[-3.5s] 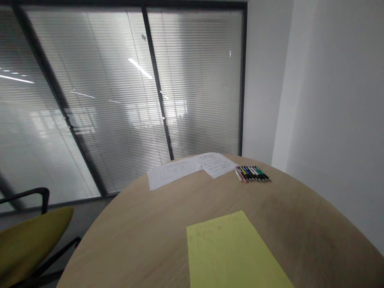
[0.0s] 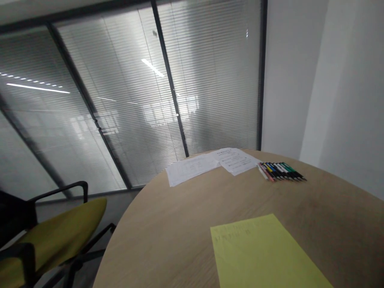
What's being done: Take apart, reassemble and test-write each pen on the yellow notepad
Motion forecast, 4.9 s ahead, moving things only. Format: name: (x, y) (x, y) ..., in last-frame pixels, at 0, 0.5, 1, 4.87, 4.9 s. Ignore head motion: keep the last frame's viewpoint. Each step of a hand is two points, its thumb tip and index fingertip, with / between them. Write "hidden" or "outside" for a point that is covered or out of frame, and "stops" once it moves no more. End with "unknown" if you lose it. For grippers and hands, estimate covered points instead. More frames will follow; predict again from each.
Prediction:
bunch of assorted pens: (280, 171) (280, 171) (280, 171) (275, 177) (275, 177)

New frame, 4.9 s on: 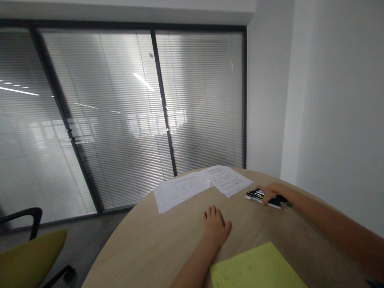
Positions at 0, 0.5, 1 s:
bunch of assorted pens: (267, 198) (259, 197) (259, 197)

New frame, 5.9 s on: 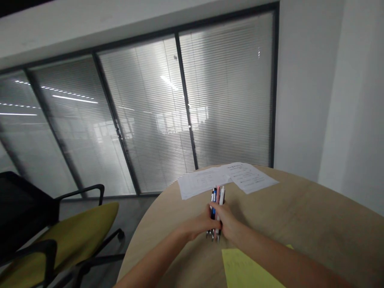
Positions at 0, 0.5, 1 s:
bunch of assorted pens: (216, 213) (212, 208) (191, 196)
left hand: (219, 228)/(220, 210) (218, 221)/(219, 215) (187, 209)/(189, 200)
right hand: (209, 204)/(212, 200) (205, 199)/(208, 200) (228, 221)/(225, 216)

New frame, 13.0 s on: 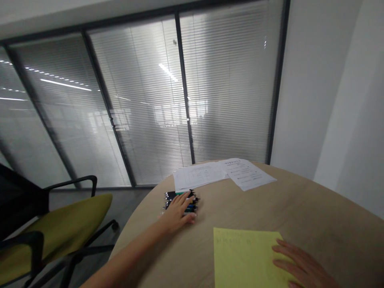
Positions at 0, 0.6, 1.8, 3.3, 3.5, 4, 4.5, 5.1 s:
black pen with white label: hidden hidden (184, 190) (184, 190) (184, 190) (185, 188) (205, 183) (214, 197)
left hand: (195, 215)/(195, 198) (247, 242)/(244, 217) (249, 243)/(244, 221) (181, 199)/(182, 199) unknown
right hand: (289, 283)/(274, 262) (274, 202)/(272, 197) (276, 205)/(274, 200) (276, 204)/(273, 200) stops

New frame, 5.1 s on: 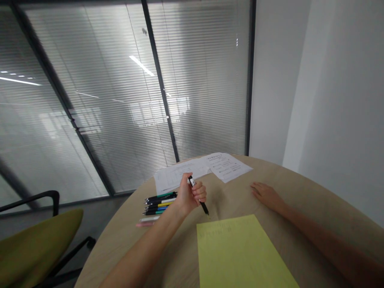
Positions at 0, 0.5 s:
black pen with white label: (198, 194) (212, 204)
left hand: (192, 173)/(191, 189) (204, 173)/(208, 199)
right hand: (253, 191)/(250, 187) (236, 193)/(232, 198)

